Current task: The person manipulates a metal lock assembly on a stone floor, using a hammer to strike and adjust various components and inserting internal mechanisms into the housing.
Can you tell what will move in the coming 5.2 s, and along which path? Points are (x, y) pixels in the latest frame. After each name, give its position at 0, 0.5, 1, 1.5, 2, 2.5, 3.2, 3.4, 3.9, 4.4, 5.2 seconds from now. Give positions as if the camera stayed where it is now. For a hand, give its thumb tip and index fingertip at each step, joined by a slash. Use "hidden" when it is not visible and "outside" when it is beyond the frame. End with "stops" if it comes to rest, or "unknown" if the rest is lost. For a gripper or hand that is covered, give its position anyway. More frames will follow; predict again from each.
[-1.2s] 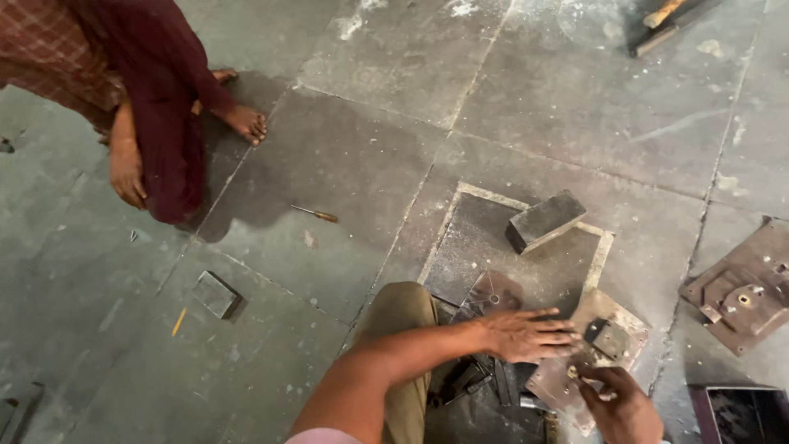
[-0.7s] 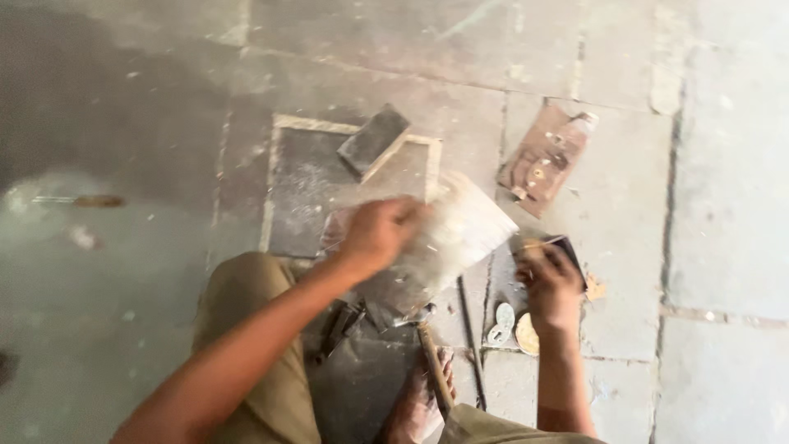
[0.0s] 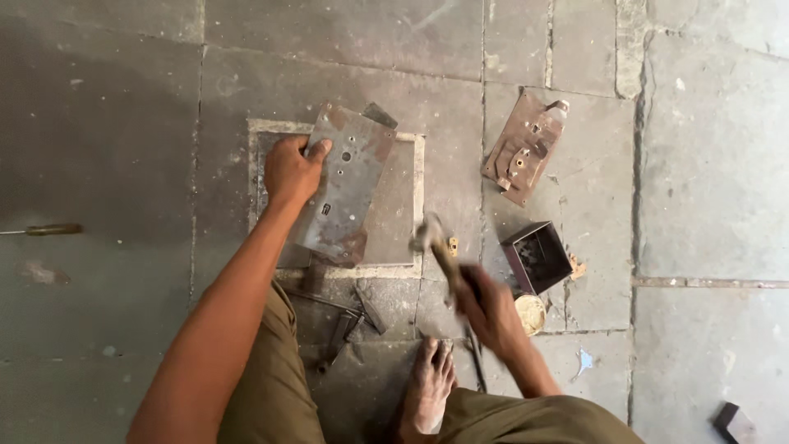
rectangular metal lock plate: (345, 185) (346, 179) (353, 181) (351, 190) (352, 175) (354, 179) (360, 144) (342, 140) (351, 146) (362, 145) (419, 284)
wooden-handled hammer: (445, 260) (371, 164) (404, 141) (377, 174) (387, 157) (392, 154) (493, 201) (454, 153) (430, 124) (444, 196) (449, 355)
small brass lock piece: (452, 247) (452, 247) (452, 247) (452, 247) (452, 247) (452, 247) (452, 247) hidden hidden hidden (457, 293)
left hand: (328, 143)/(312, 155) (335, 136)/(324, 146) (338, 137)/(325, 153) (337, 139)/(326, 152) (338, 138)/(323, 155) (339, 135)/(322, 153) (377, 155)/(384, 135) (364, 164)/(358, 157) (347, 123)/(324, 123) (354, 120)/(328, 118) (392, 260)/(376, 234)
right hand: (454, 280)/(455, 272) (390, 190)/(382, 157) (410, 179)/(412, 141) (390, 190)/(381, 161) (393, 189)/(388, 152) (396, 190)/(393, 158) (472, 235)/(497, 196) (448, 197)/(459, 154) (434, 169)/(426, 134) (451, 236)/(450, 205) (457, 296)/(459, 279)

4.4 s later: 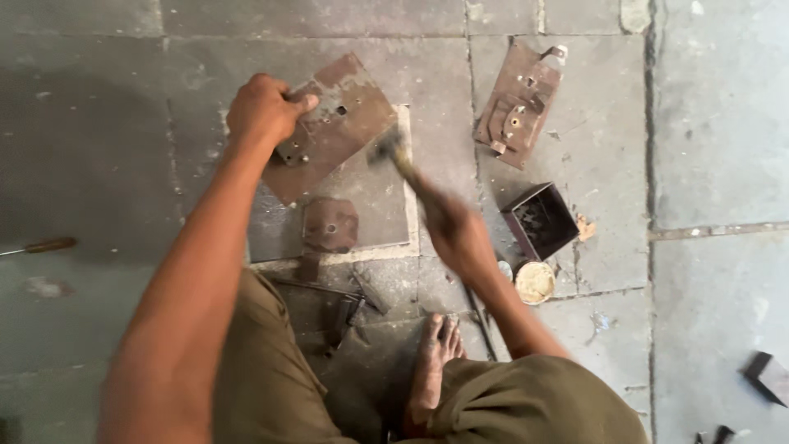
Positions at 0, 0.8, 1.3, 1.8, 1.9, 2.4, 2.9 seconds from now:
rectangular metal lock plate: (327, 127) (401, 269) (401, 270) (404, 270) (405, 270) (403, 269) (405, 261)
wooden-handled hammer: (412, 176) (437, 338) stops
small brass lock piece: hidden (446, 274) (393, 295) (395, 293) (395, 293) (394, 292) (401, 284)
left hand: (319, 99)/(292, 99) (376, 244)/(358, 218) (381, 273)/(366, 271) (384, 275)/(370, 274) (384, 273)/(371, 274) (382, 275)/(370, 276) (345, 248)/(294, 218)
right hand: (430, 217)/(424, 183) (449, 276)/(450, 258) (402, 301)/(401, 287) (405, 299)/(401, 287) (405, 301)/(401, 289) (401, 300)/(400, 289) (437, 291)/(440, 270)

